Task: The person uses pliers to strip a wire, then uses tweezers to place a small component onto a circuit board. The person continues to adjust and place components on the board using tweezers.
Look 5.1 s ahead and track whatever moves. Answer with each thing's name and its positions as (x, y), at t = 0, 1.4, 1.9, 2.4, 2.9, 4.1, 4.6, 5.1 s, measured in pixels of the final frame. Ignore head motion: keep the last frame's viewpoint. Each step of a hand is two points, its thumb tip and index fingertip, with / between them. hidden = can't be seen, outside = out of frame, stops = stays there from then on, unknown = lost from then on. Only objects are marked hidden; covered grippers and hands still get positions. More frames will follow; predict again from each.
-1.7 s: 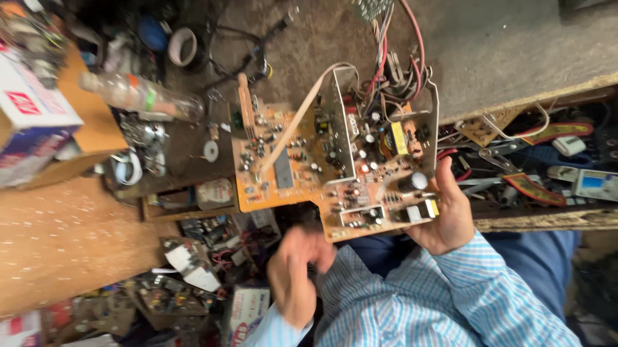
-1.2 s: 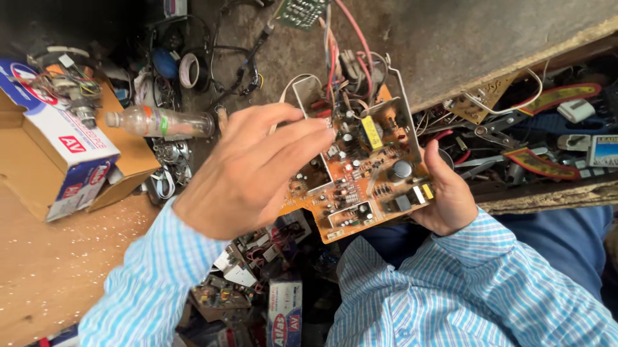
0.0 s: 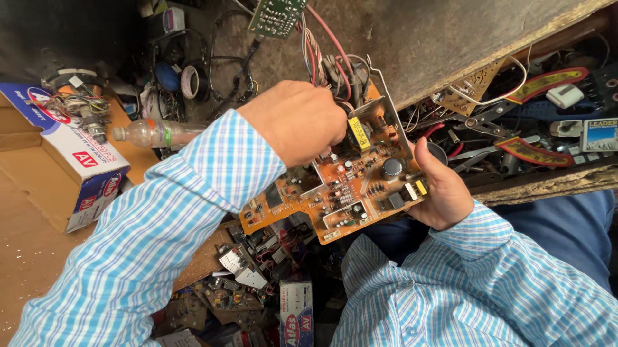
orange circuit board: (323, 166) (323, 167) (322, 167) (322, 166) (322, 166) (323, 167) (304, 150) (295, 138)
left hand: (322, 138)/(314, 139) (323, 143)/(318, 139) (322, 145)/(321, 141) (317, 153)/(317, 143) (318, 145)/(316, 139) (327, 170)/(320, 139) (285, 248)/(287, 194) (256, 193)/(282, 150)

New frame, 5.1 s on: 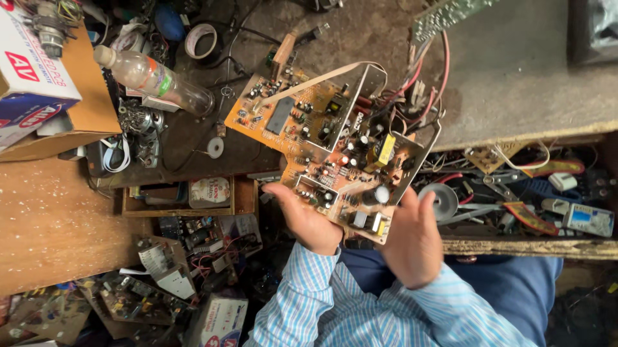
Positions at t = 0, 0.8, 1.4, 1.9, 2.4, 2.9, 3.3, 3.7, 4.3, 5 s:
orange circuit board: (328, 147) (313, 113) (336, 116) (360, 113) (361, 112) (362, 112) (363, 111) (357, 110) (358, 108) (362, 110)
left hand: (269, 189)/(304, 153) (253, 130)/(299, 98) (283, 130)/(301, 103) (316, 125)/(322, 93) (316, 124)/(311, 97) (320, 125)/(307, 101) (320, 123)/(315, 96) (312, 122)/(304, 101) (314, 125)/(309, 98) (323, 133)/(320, 97)
right hand: (424, 200)/(388, 181) (366, 119)/(353, 100) (376, 116)/(369, 100) (386, 118)/(378, 107) (389, 119)/(380, 105) (392, 119)/(381, 106) (394, 119)/(382, 106) (393, 117)/(383, 104) (396, 117)/(402, 101) (379, 117)/(385, 105)

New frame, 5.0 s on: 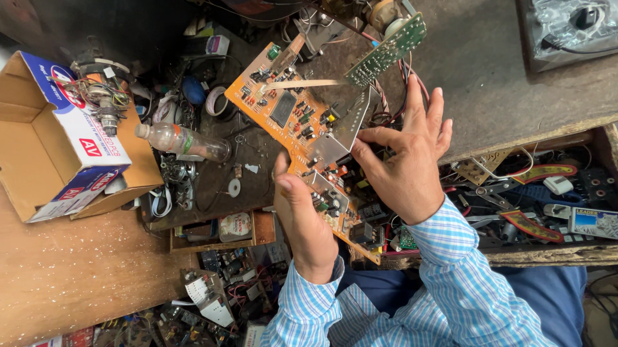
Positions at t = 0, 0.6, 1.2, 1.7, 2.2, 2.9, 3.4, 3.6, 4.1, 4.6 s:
orange circuit board: (322, 151) (322, 152) (321, 152) (321, 154) (317, 151) (298, 143) (285, 149) (285, 144) (286, 137) (294, 147)
left hand: (277, 179)/(293, 142) (277, 180)/(287, 147) (274, 178)/(288, 142) (274, 176)/(289, 141) (271, 173)/(291, 134) (231, 160)/(248, 137) (210, 161)/(251, 134) (211, 154)/(259, 129) (262, 133)/(234, 112) (278, 159)/(248, 129)
right hand: (353, 150)/(358, 138) (351, 151)/(355, 136) (349, 152)/(352, 136) (350, 152)/(348, 136) (342, 152)/(345, 137) (381, 184)/(389, 157) (359, 203)/(343, 191) (354, 211)/(338, 197) (339, 210)/(326, 197) (351, 237)/(341, 224)

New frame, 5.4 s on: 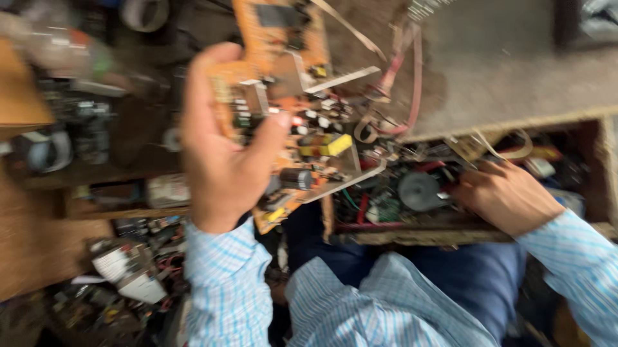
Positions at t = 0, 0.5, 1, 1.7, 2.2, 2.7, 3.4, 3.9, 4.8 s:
orange circuit board: (295, 101) (298, 91) (303, 92) (302, 86) (300, 85) (300, 85) (302, 82) (301, 81) (295, 77)
metal tweezers: hidden (470, 193) (417, 105) (384, 110) (372, 107) (367, 109) (361, 108) (364, 102) (352, 93)
left hand: (277, 107)/(236, 45) (280, 107)/(244, 42) (286, 108)/(247, 44) (290, 111)/(252, 43) (290, 111)/(249, 38) (290, 112)/(250, 39) (293, 111)/(254, 37) (289, 111)/(251, 36) (287, 98)/(252, 27)
right hand: (469, 204)/(452, 191) (489, 187)/(482, 179) (413, 110)/(422, 95) (363, 109)/(383, 95) (353, 107)/(373, 96) (353, 108)/(369, 102) (354, 108)/(368, 103) (352, 101)/(365, 102) (350, 99)/(355, 92)

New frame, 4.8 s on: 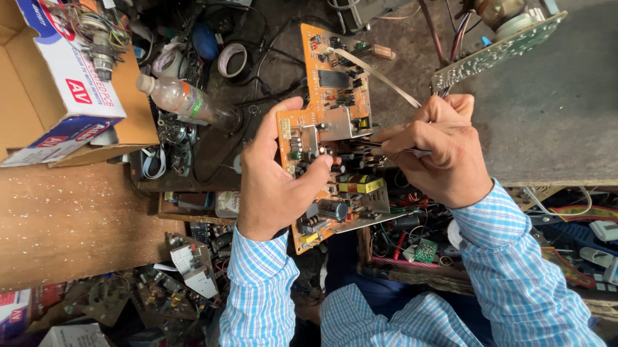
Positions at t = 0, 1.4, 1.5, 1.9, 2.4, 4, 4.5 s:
orange circuit board: (333, 140) (309, 145) (310, 147) (303, 146) (303, 146) (328, 160) (325, 154)
metal tweezers: (391, 147) (453, 249) hidden hidden hidden hidden (428, 185)
left hand: (325, 157)/(301, 101) (308, 161)/(281, 107) (309, 164)/(279, 109) (307, 171)/(274, 113) (304, 170)/(273, 112) (315, 183)/(285, 134) (319, 179)/(286, 119)
right hand: (386, 155)/(388, 153) (455, 238)/(459, 206) (420, 210)/(422, 194) (360, 165)/(352, 150) (362, 213)/(368, 192) outside (410, 184)/(419, 176)

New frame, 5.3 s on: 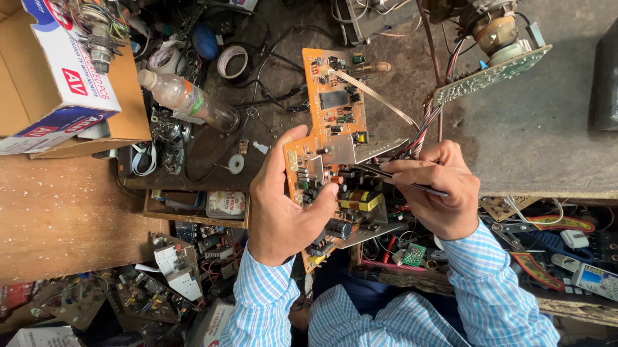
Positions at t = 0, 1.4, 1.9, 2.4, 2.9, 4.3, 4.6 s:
orange circuit board: (337, 162) (338, 161) (337, 161) (336, 162) (336, 162) (317, 160) (321, 165)
metal tweezers: (404, 180) (405, 166) (405, 164) (401, 163) (404, 162) (474, 199) (498, 254)
left hand: (330, 185)/(304, 127) (331, 182)/(306, 125) (330, 185)/(305, 127) (329, 183)/(303, 126) (329, 183)/(304, 127) (311, 182)/(286, 130) (318, 188)/(290, 131)
right hand: (393, 180)/(399, 180) (391, 168)/(406, 168) (388, 168)/(404, 166) (390, 164)/(403, 165) (393, 165)/(405, 165) (434, 192)/(451, 184) (392, 306)/(383, 290)

